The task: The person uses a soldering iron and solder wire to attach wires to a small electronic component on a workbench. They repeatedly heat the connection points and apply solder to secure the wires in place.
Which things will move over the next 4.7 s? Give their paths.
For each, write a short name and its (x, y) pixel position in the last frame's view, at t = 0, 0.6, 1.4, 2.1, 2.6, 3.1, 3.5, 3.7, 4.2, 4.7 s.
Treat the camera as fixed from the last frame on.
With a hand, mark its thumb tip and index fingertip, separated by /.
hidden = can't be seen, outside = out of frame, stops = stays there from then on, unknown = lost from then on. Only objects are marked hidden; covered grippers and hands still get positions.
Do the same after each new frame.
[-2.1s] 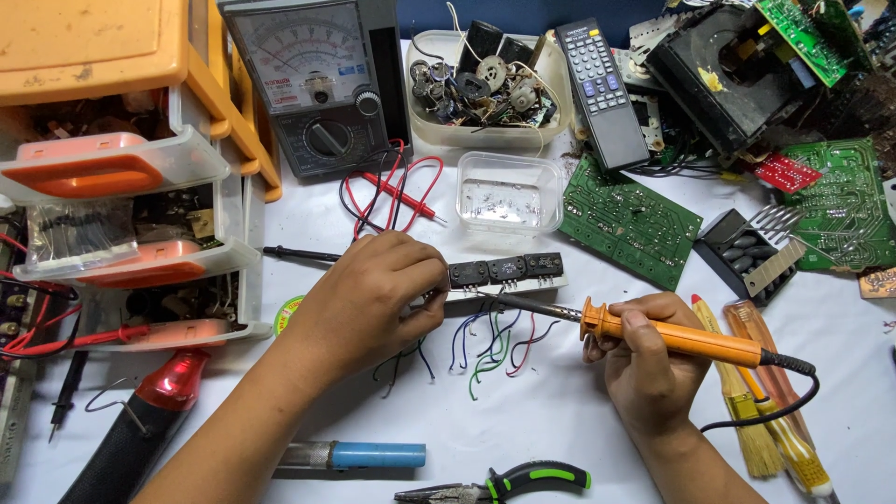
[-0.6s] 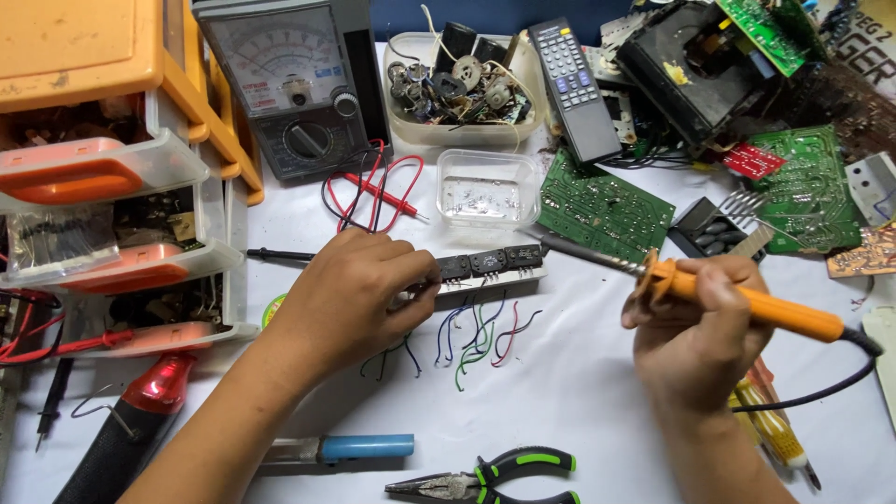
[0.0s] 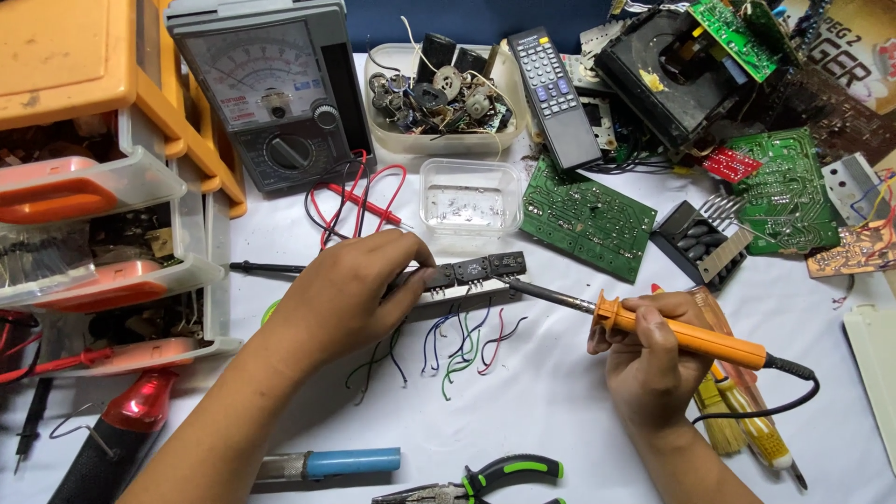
orange soldering iron: (669, 332) (681, 329) (664, 331) (648, 335) (644, 332) (642, 331) (642, 330) (643, 329) (653, 329) (650, 328)
left hand: (430, 278)/(422, 272) (446, 369)/(452, 372) (430, 287)/(422, 283) (437, 285)/(428, 286) (437, 284)/(426, 286) (437, 284)/(428, 286) (439, 282)/(427, 286) (439, 283)/(429, 286) (447, 278)/(437, 281) (444, 279)/(439, 283)
right hand: (646, 313)/(630, 315) (660, 311)/(646, 314) (639, 313)/(627, 315) (617, 318)/(602, 314) (614, 316)/(601, 313) (612, 316)/(600, 311) (612, 314)/(598, 312) (612, 313)/(598, 310) (625, 314)/(611, 311) (621, 315)/(608, 312)

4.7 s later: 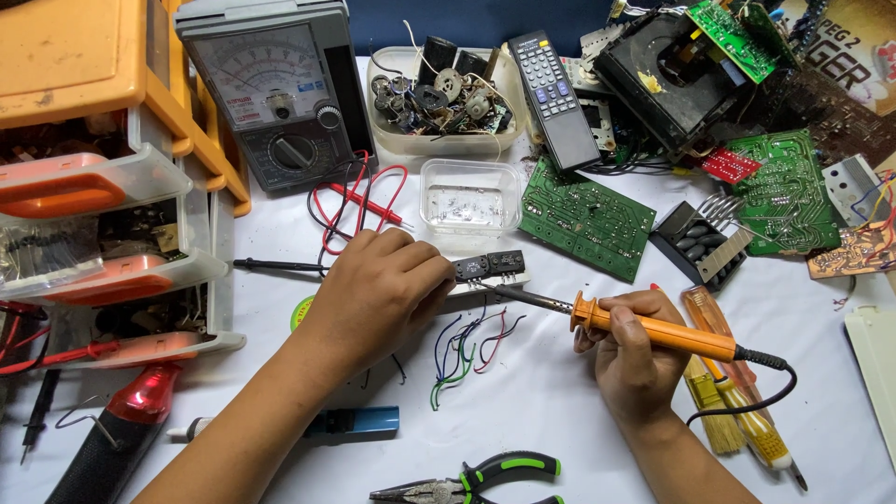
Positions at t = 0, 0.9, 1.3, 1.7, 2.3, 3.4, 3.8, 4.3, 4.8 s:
left hand: (443, 277)/(438, 281) (446, 279)/(434, 280) (451, 273)/(435, 274) (450, 275)/(434, 276) (451, 279)/(435, 281) (453, 284)/(450, 270) (452, 284)/(451, 272) (453, 278)/(452, 265) (432, 253)/(441, 243)

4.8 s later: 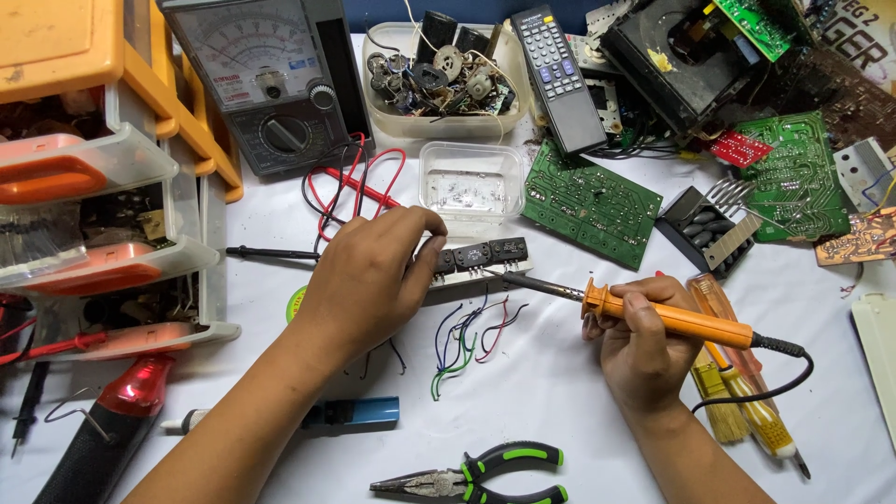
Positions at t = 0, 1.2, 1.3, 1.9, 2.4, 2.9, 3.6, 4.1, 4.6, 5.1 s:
orange soldering iron: (659, 316) (654, 316) (652, 313) (653, 314) (657, 314) (659, 313) (695, 311) (726, 303) (705, 322) (696, 324)
left hand: (432, 240)/(441, 230) (426, 234)/(431, 225) (425, 237)/(430, 226) (427, 236)/(429, 226) (425, 235)/(429, 227) (424, 237)/(429, 228) (439, 253)/(447, 239) (460, 226)/(462, 216) (471, 267)/(464, 260) (479, 265)/(466, 263)
right hand: (634, 299)/(615, 300) (625, 300)/(607, 301) (627, 299)/(609, 298) (626, 298)/(607, 300) (632, 297)/(614, 299) (633, 296)/(618, 298) (668, 290)/(652, 296) (708, 281)/(686, 283) (686, 304)/(669, 306) (672, 306)/(655, 309)

